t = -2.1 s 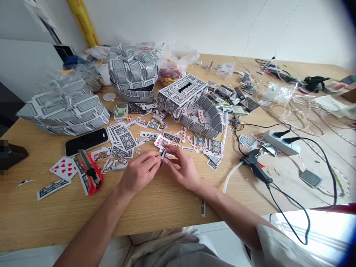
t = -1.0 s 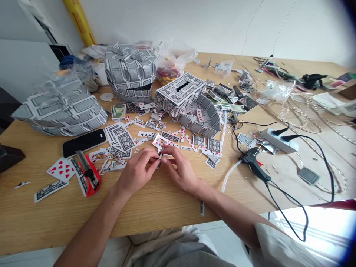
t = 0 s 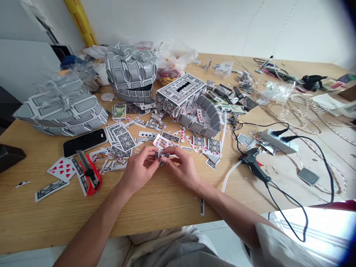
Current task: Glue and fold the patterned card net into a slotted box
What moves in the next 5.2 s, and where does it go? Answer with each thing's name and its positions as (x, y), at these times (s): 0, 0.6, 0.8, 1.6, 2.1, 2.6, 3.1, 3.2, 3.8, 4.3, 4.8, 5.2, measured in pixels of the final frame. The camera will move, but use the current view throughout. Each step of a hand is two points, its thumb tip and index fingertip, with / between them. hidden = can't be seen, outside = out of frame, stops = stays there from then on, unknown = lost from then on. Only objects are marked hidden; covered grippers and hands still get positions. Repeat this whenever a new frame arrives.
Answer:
small folded patterned card piece: (162, 156) (166, 161) (165, 161) (167, 162) (168, 161) (168, 157) (167, 155) (167, 156) (167, 157) (163, 156) stops
left hand: (159, 160)/(159, 151) (162, 157)/(163, 152) (163, 157)/(162, 153) (167, 164)/(163, 163) (166, 166)/(164, 163) (166, 163)/(165, 161) (163, 160)/(164, 158) (164, 161)/(164, 160) (166, 163)/(162, 163) (163, 160)/(162, 157) stops
right hand: (162, 159)/(162, 154) (163, 155)/(163, 153) (162, 156)/(163, 154) (162, 156)/(163, 155) (163, 156)/(161, 155) (167, 153)/(165, 151) (170, 150)/(168, 147) (169, 150)/(168, 148) (168, 153)/(167, 150) (164, 158)/(165, 153) (165, 160)/(164, 157) (166, 159)/(165, 158)

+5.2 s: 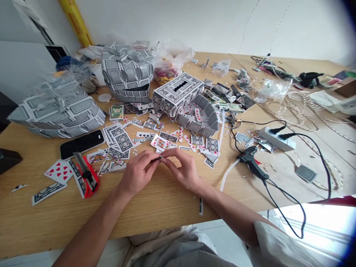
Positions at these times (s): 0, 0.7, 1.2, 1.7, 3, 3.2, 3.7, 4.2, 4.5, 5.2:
small folded patterned card piece: (159, 158) (158, 158) (159, 163) (160, 161) (161, 156) (160, 156) (156, 151) (147, 152) stops
left hand: (159, 160)/(162, 158) (158, 159)/(159, 159) (157, 157)/(156, 159) (161, 160)/(152, 168) (155, 156)/(150, 169) (154, 154)/(150, 167) (144, 149)/(144, 159) (132, 147)/(121, 134) (136, 149)/(129, 142) (134, 149)/(133, 151)
right hand: (163, 159)/(162, 158) (161, 160)/(161, 159) (161, 156)/(161, 160) (161, 157)/(169, 165) (160, 154)/(167, 162) (161, 155)/(170, 163) (165, 150)/(164, 148) stops

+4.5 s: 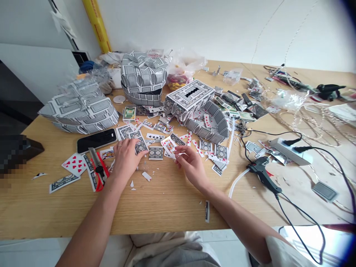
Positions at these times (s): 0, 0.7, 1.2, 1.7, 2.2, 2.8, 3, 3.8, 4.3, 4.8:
seven of spades playing card: (138, 142) (139, 142) (140, 142) (141, 146) (141, 148) (168, 154) (167, 159) (170, 157) (171, 156) (172, 154)
playing card with black patterned back: hidden hidden hidden hidden hidden (138, 142) (138, 142) (138, 144) (136, 147) (153, 155)
left hand: (145, 150)/(139, 142) (143, 149)/(143, 152) (144, 144)/(146, 141) (144, 150)/(137, 142) (142, 145)/(138, 141) (162, 157)/(157, 157) (158, 160)/(159, 161) (144, 148)/(134, 136) (144, 151)/(128, 139) (153, 149)/(149, 142)
right hand: (176, 155)/(176, 151) (176, 154)/(176, 152) (176, 154)/(176, 152) (176, 154)/(175, 152) (175, 154)/(175, 152) (171, 159)/(171, 161) (169, 164)/(170, 156) (171, 160)/(175, 146) (171, 160)/(173, 152) (172, 157)/(173, 154)

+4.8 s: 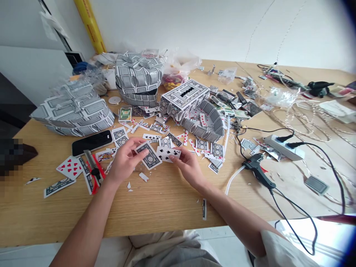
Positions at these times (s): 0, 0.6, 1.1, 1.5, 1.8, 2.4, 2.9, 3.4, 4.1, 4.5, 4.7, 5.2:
seven of spades playing card: (168, 154) (165, 168) (168, 167) (167, 165) (168, 163) (171, 160) (172, 159) (172, 157) (165, 156) stops
playing card with black patterned back: (149, 156) (153, 160) (159, 165) (156, 160) (158, 163) (163, 161) (163, 160) (164, 158) (166, 165) stops
left hand: (149, 150)/(145, 143) (157, 154)/(156, 149) (162, 161)/(159, 158) (159, 155)/(155, 155) (162, 159)/(155, 151) (161, 157)/(157, 160) (161, 157)/(156, 160) (161, 157)/(158, 158) (164, 163)/(160, 164) (162, 162)/(158, 166) (162, 163)/(159, 165) (164, 163)/(161, 163)
right hand: (169, 156)/(170, 154) (162, 171)/(161, 161) (161, 170)/(163, 162) (165, 162)/(166, 160) (165, 164)/(164, 159) (165, 163)/(167, 158) (166, 160)/(167, 158) (167, 160)/(171, 156) stops

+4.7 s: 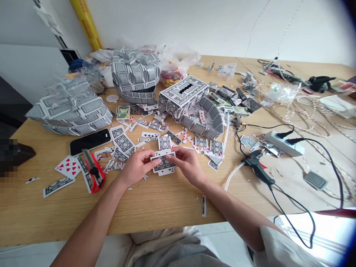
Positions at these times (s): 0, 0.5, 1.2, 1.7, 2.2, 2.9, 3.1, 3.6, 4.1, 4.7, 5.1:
left hand: (161, 161)/(158, 164) (162, 161)/(160, 161) (162, 160)/(158, 163) (162, 157)/(159, 158) (161, 157)/(159, 157) (161, 158)/(162, 154) (161, 157)/(163, 152) (160, 157)/(164, 156) (163, 157)/(162, 161) (162, 157)/(161, 161) (162, 159)/(160, 158)

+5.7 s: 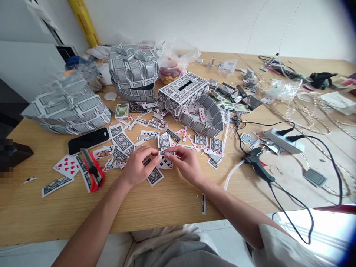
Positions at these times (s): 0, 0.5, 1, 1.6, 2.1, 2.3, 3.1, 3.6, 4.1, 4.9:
seven of spades playing card: (165, 162) (164, 163) (164, 163) (164, 165) (162, 164) (162, 165) (162, 164) (154, 163) (150, 163) (150, 162)
left hand: (160, 156)/(159, 158) (162, 156)/(158, 163) (161, 156)/(158, 163) (162, 156)/(158, 164) (162, 155)/(158, 164) (162, 156)/(158, 165) (161, 156)/(160, 161) (152, 151)/(151, 158) (149, 151)/(147, 158) (148, 150)/(147, 157)
right hand: (164, 155)/(164, 152) (164, 156)/(164, 154) (163, 158)/(165, 155) (163, 158)/(164, 157) (163, 156)/(161, 159) (163, 157)/(161, 158) (162, 158)/(161, 160) (165, 138)/(164, 131) (169, 116)/(169, 111) (179, 123)/(176, 117)

